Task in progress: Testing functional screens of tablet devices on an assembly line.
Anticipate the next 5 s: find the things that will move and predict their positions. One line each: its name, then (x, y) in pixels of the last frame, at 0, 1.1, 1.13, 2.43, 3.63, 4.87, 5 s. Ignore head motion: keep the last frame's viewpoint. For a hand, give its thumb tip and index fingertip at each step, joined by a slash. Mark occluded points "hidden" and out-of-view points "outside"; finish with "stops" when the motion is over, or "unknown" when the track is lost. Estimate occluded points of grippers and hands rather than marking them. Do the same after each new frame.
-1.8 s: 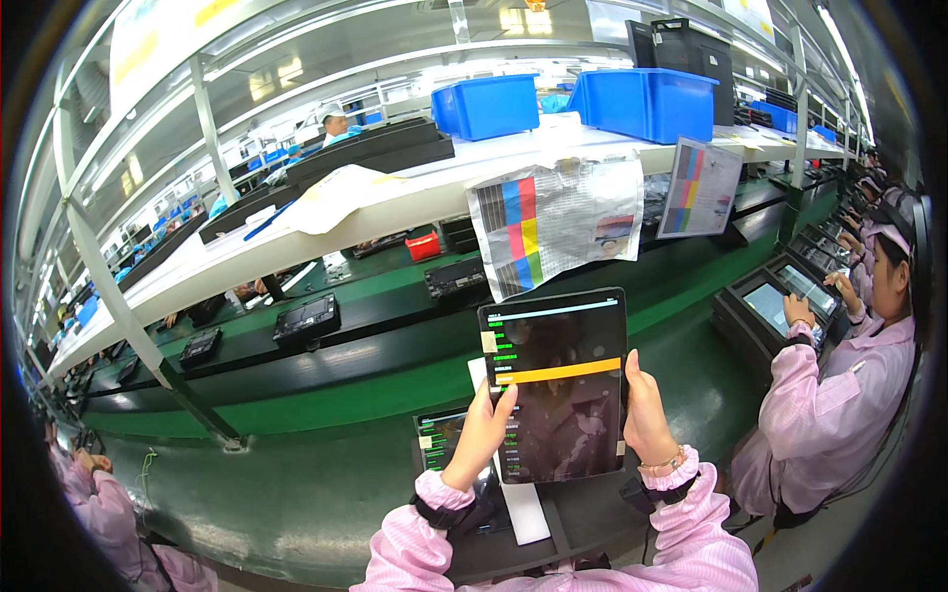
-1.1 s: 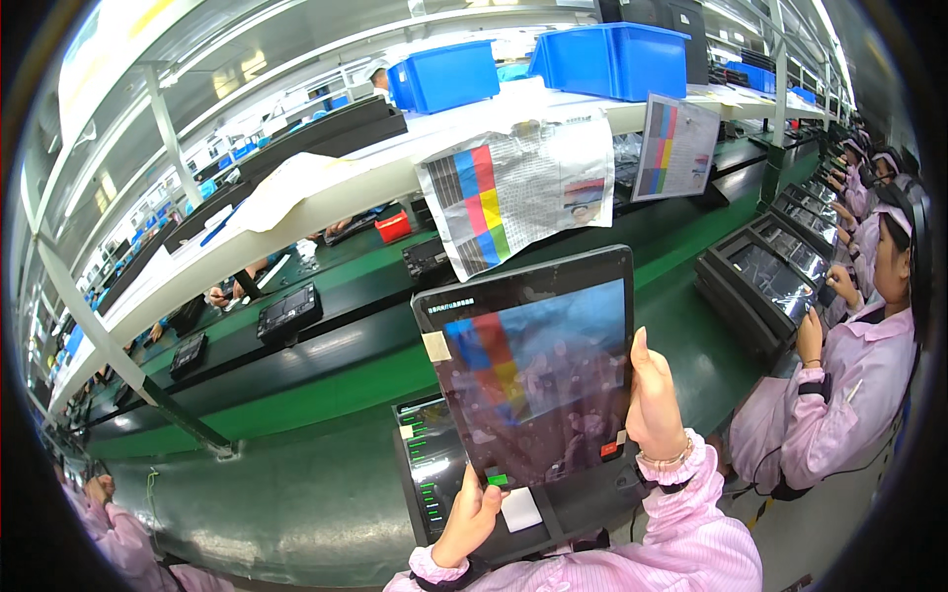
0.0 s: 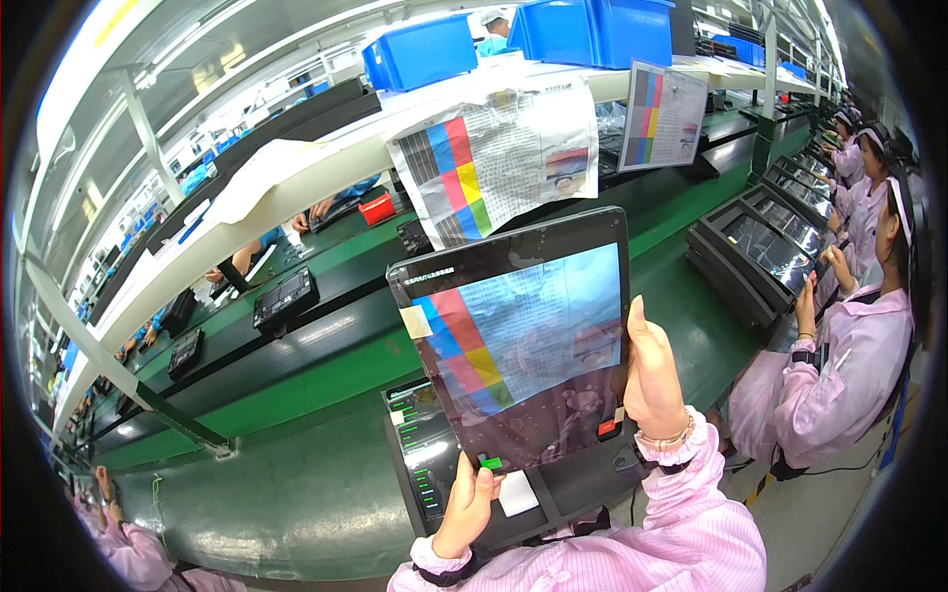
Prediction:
black tablet: (521, 343) (516, 345) (517, 345) (587, 380) (556, 392) stops
white foam strip: (514, 488) (514, 488) (514, 488) (473, 400) (607, 358) stops
left hand: (488, 473)/(484, 443) (494, 474)/(486, 447) (496, 476)/(484, 448) (538, 488)/(529, 464) (556, 508)/(557, 492) (555, 504)/(549, 481) (557, 505)/(548, 480)
right hand: (646, 301)/(588, 319) (636, 305)/(588, 322) (636, 306)/(588, 322) (629, 338)/(611, 354) (629, 441)/(636, 406) (633, 446)/(634, 409) unknown

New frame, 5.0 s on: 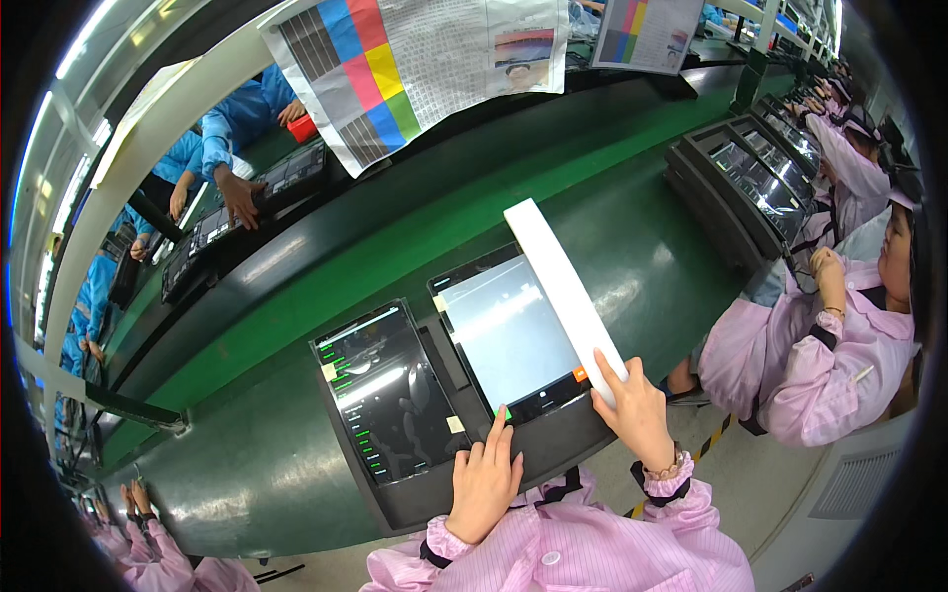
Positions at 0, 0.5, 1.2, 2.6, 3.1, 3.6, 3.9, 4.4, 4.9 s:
black tablet: (511, 332) (511, 332) (511, 332) (267, 259) (202, 308) (146, 330) stops
white foam strip: (569, 300) (568, 298) (658, 292) (485, 359) (409, 389) (366, 410) (359, 414) (362, 418) (350, 418)
black foam tray: (458, 389) (458, 389) (462, 400) (243, 268) (157, 360) (101, 388) stops
left hand: (518, 465)/(506, 437) (508, 456)/(494, 424) (546, 492)/(540, 470) (267, 350)/(257, 341) (225, 442)/(213, 409) outside unknown

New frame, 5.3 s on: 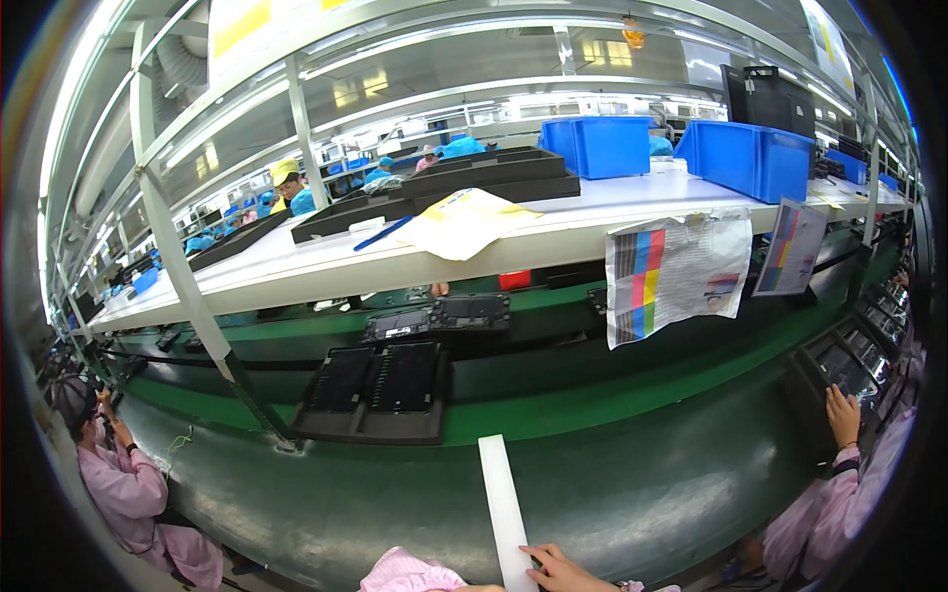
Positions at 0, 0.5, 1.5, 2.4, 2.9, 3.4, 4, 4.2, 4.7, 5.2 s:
white foam strip: (504, 514) (502, 504) (509, 492) (506, 513) stops
left hand: outside outside (482, 491)/(485, 488) (472, 482)/(477, 480) (471, 483)/(478, 482) unknown
right hand: (533, 577)/(527, 552) (530, 579)/(526, 552) (587, 491)/(568, 490) (607, 478)/(592, 479) (605, 483)/(595, 480) (603, 503)/(611, 495) stops

